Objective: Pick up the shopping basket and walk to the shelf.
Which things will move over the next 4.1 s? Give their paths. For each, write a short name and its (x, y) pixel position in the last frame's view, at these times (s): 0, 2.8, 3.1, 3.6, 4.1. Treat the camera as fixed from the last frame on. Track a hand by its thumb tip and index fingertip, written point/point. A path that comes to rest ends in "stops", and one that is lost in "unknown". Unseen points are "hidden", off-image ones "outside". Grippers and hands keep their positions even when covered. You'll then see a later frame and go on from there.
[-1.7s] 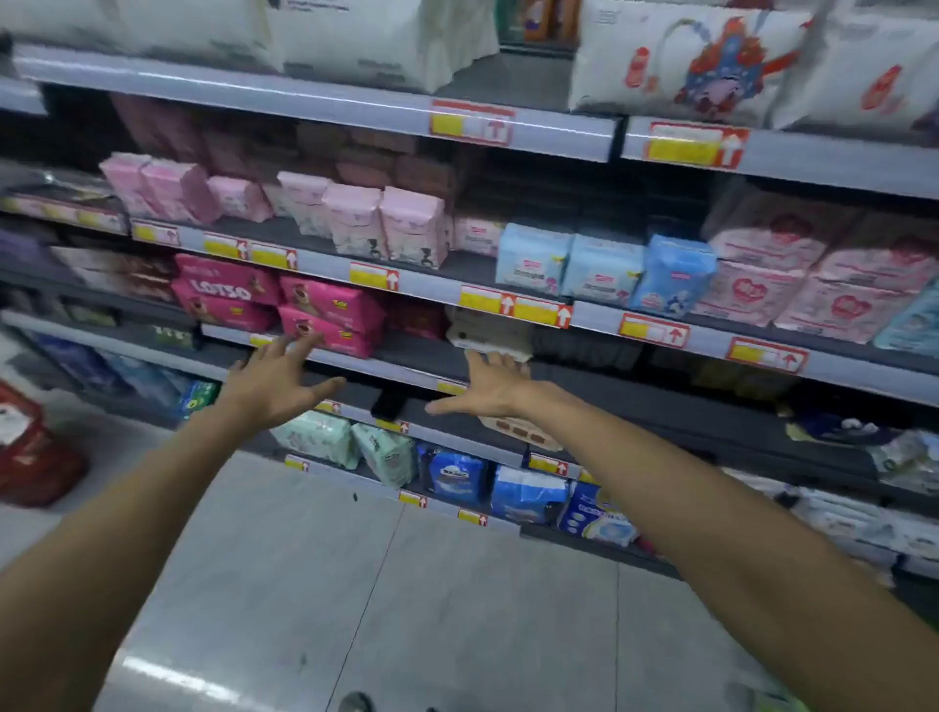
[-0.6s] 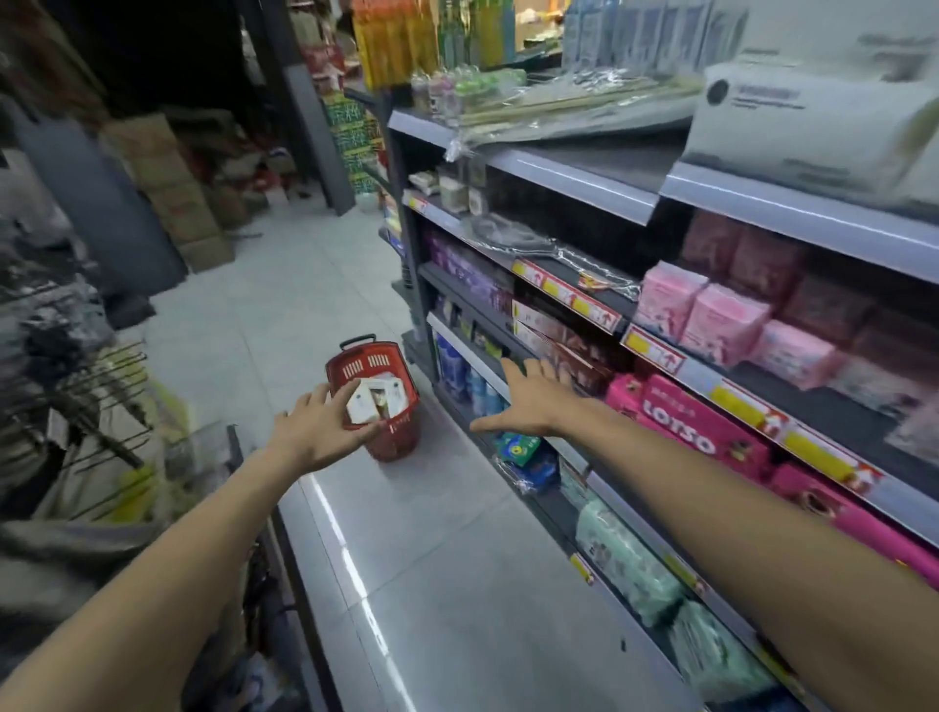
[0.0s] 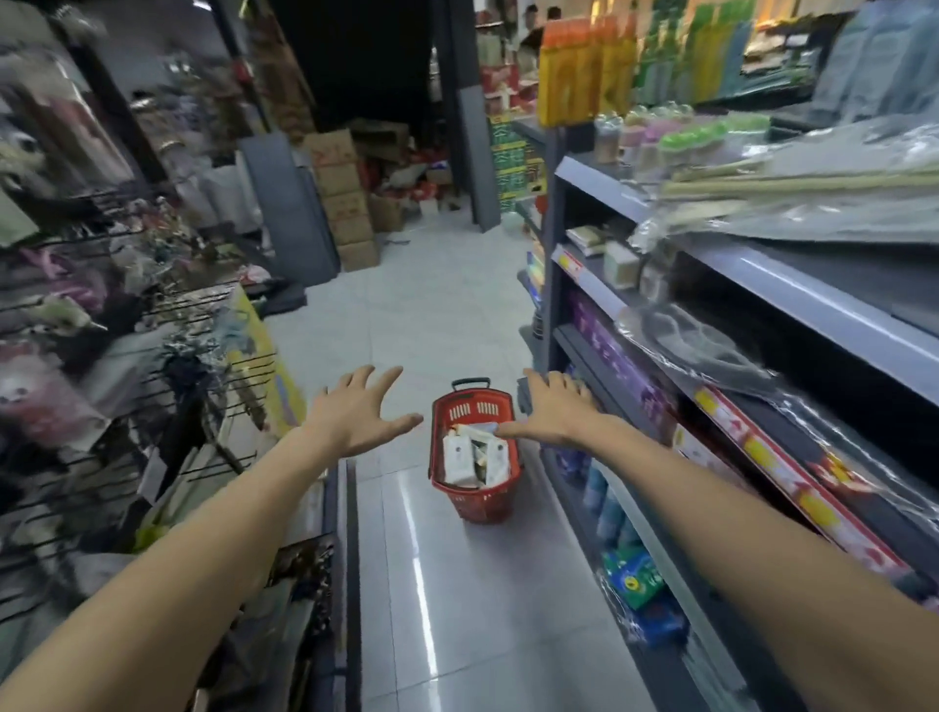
red shopping basket: (475, 451) (476, 488) (496, 505) (519, 602) outside
right hand: (487, 429)/(526, 371) (498, 512)/(501, 511) (502, 546)/(503, 540) outside outside

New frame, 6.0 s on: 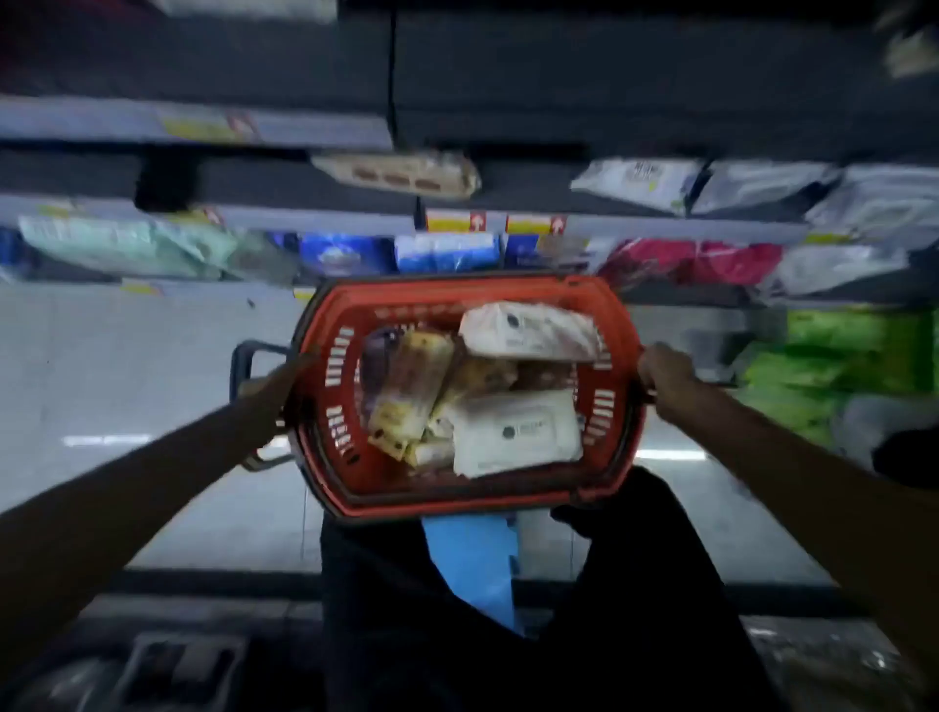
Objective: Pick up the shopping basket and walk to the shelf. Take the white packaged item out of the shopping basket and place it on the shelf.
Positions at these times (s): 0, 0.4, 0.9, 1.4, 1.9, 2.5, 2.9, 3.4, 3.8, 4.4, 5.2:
red shopping basket: hidden (473, 378) (464, 355) (469, 364) stops
white wet wipes pack: (531, 332) (531, 332) (531, 332) (497, 324) (496, 337) (462, 329) (444, 346) (456, 337) (453, 342) (451, 327) (360, 324)

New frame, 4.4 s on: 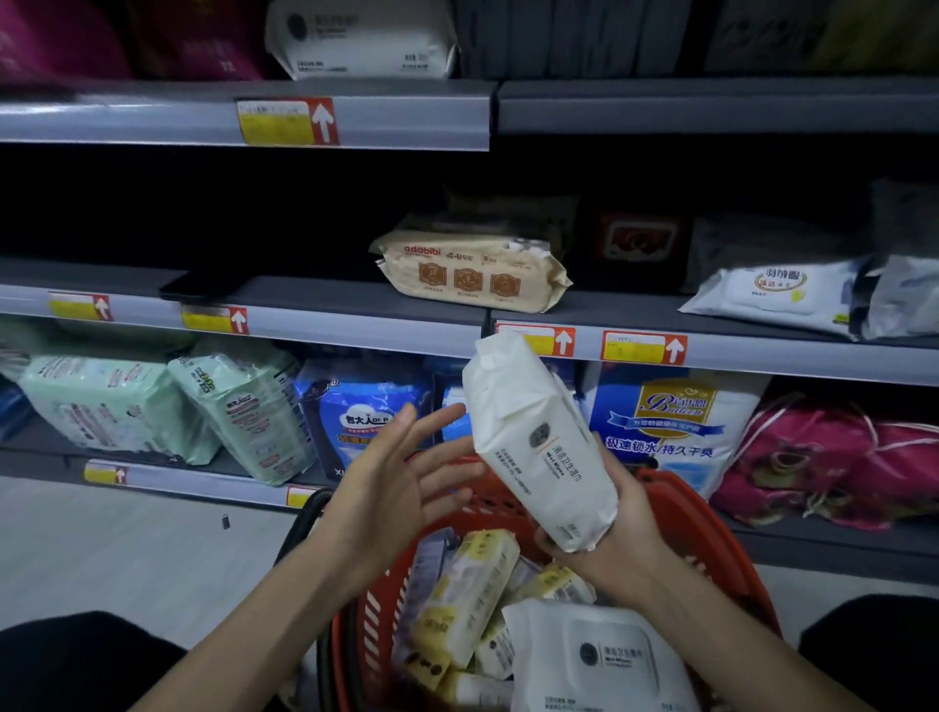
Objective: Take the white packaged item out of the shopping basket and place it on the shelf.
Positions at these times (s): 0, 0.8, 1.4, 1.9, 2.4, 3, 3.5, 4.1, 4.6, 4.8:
white wet wipes pack: (538, 440) (423, 285) outside (322, 16) (328, 32) stops
white wet wipes pack: (602, 661) hidden hidden hidden hidden (599, 666) (600, 666) (586, 648) (528, 488) (528, 454)
left hand: (428, 413)/(464, 415) (337, 314)/(310, 255) outside (226, 48)/(170, 10) (374, 290)/(359, 181) (519, 568)/(514, 508) (553, 629)/(531, 610) (534, 621)/(521, 593) (453, 468)/(491, 470) (445, 438)/(482, 441)
right hand: (591, 431)/(545, 438) (487, 288)/(536, 201) outside (408, 46)/outside (427, 247)/(457, 106) (621, 645)/(607, 603) (622, 667)/(633, 619) (589, 620)/(607, 609) (605, 510)/(610, 441) (568, 544)/(603, 411)

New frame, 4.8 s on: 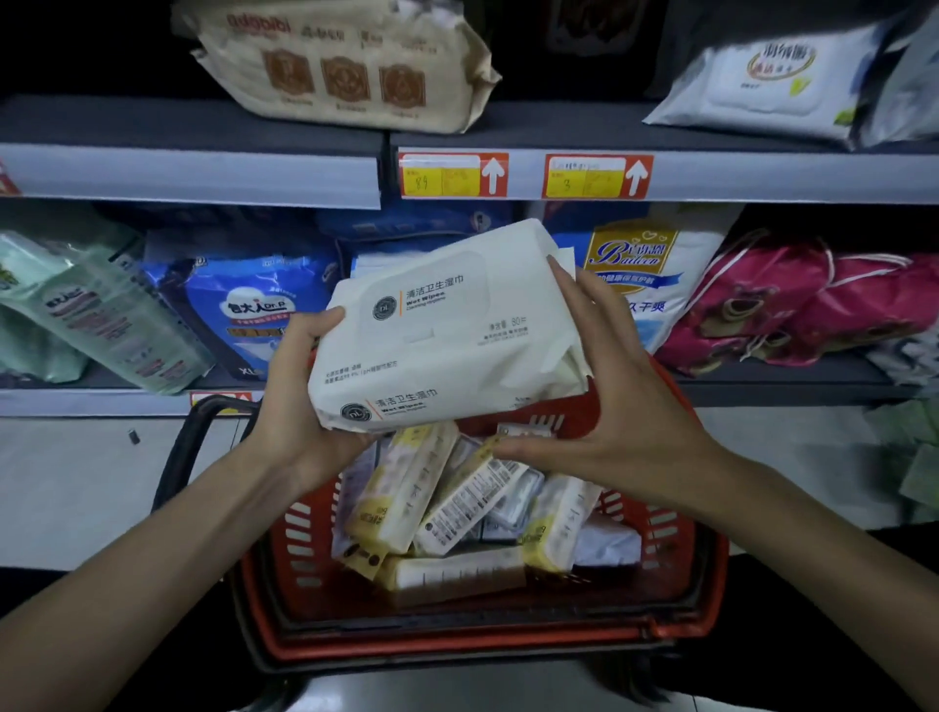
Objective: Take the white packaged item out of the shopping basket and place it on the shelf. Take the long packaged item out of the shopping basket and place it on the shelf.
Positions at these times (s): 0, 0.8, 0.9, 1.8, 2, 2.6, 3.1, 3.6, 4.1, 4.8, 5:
white wet wipes pack: (448, 330) (487, 192) (453, 103) hidden hidden hidden hidden hidden hidden hidden hidden
long yellow and white tissue multipack: (402, 484) (402, 484) (402, 484) (402, 484) (402, 484) (402, 484) (402, 484) (402, 484) (411, 472) (417, 427) (442, 420)
left hand: (339, 320)/(391, 319) (368, 215)/(380, 210) (302, 128)/(335, 140) unknown
right hand: (501, 439)/(544, 263) (572, 212)/(615, 117) (561, 164)/(634, 36) unknown

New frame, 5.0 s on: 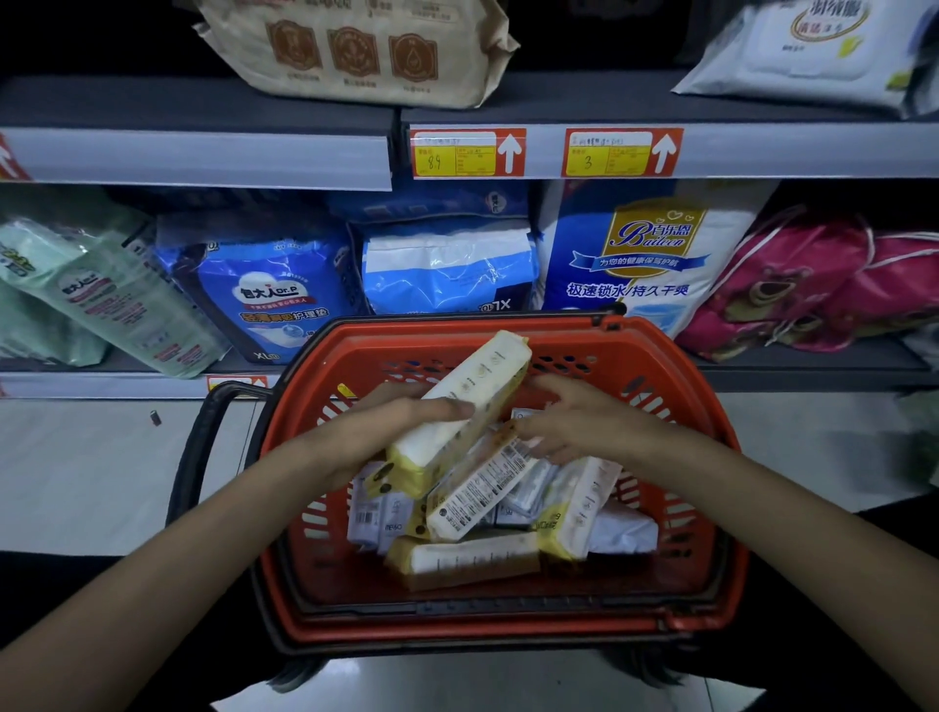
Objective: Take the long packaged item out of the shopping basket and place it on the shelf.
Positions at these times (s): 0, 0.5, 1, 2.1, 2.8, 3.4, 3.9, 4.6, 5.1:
long pale blue tissue multipack: (368, 502) (368, 502) (373, 476) (395, 488) (392, 478) (491, 379) (498, 383) (603, 180) hidden
long yellow and white tissue multipack: (456, 411) (499, 394) (535, 405) (559, 405) stops
long yellow and white tissue multipack: (481, 484) (481, 484) (481, 484) (495, 490) (492, 491) (504, 498) (504, 498) (504, 498) hidden
left hand: (474, 413)/(470, 411) (473, 398)/(448, 344) (410, 487)/(382, 445) (385, 467)/(387, 470) (371, 454)/(367, 467) (441, 359)/(462, 356) (494, 412)/(504, 383) (538, 240)/(543, 202) (654, 14)/outside
right hand: (511, 412)/(511, 393) (535, 369)/(531, 373) (543, 428)/(561, 376) (513, 466)/(506, 408) (512, 463)/(506, 407) (485, 427)/(499, 361) (564, 351)/(567, 270) (597, 252)/(589, 208) outside

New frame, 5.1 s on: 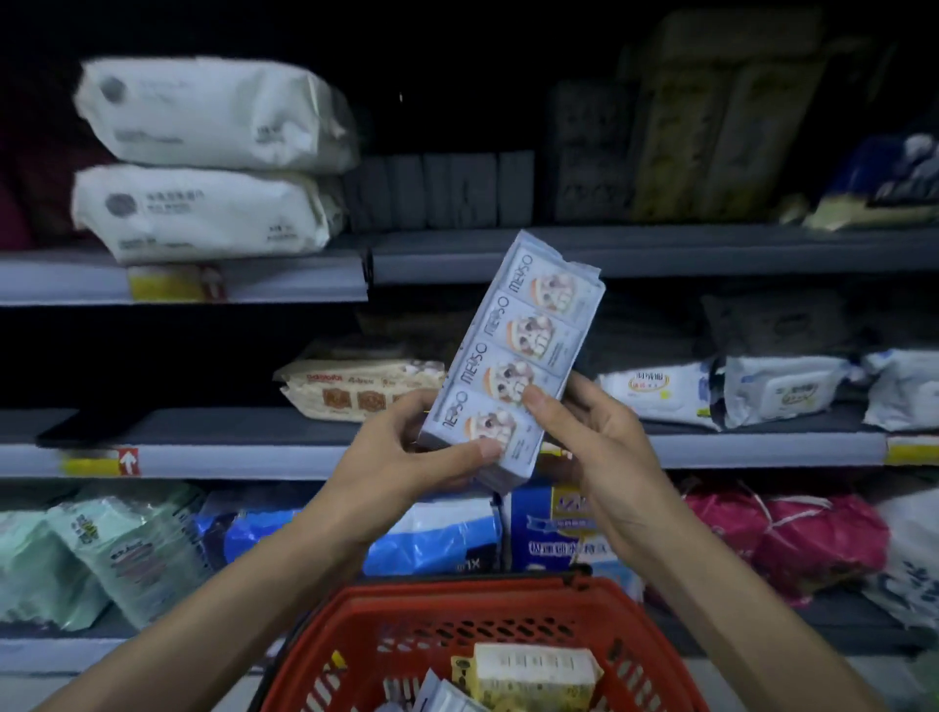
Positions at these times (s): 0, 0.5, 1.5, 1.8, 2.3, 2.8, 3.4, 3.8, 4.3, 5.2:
long pale blue tissue multipack: (514, 357) (458, 240) (356, 189) (370, 165) (468, 82) (512, 117) (510, 107) (510, 107) hidden hidden
left hand: (491, 453)/(479, 405) (476, 287)/(438, 244) (363, 203)/(341, 201) (379, 180)/(370, 168) (453, 99)/(455, 54) (478, 161)/(487, 155) (500, 171)/(474, 116) (461, 324)/(428, 183) (408, 658)/(408, 614) outside
right hand: (530, 398)/(523, 371) (496, 234)/(474, 223) (393, 225)/(363, 203) (397, 219)/(362, 182) (468, 118)/(459, 87) (525, 151)/(520, 140) (500, 167)/(542, 113) (498, 283)/(564, 153) (493, 699)/(475, 589) outside/(527, 710)

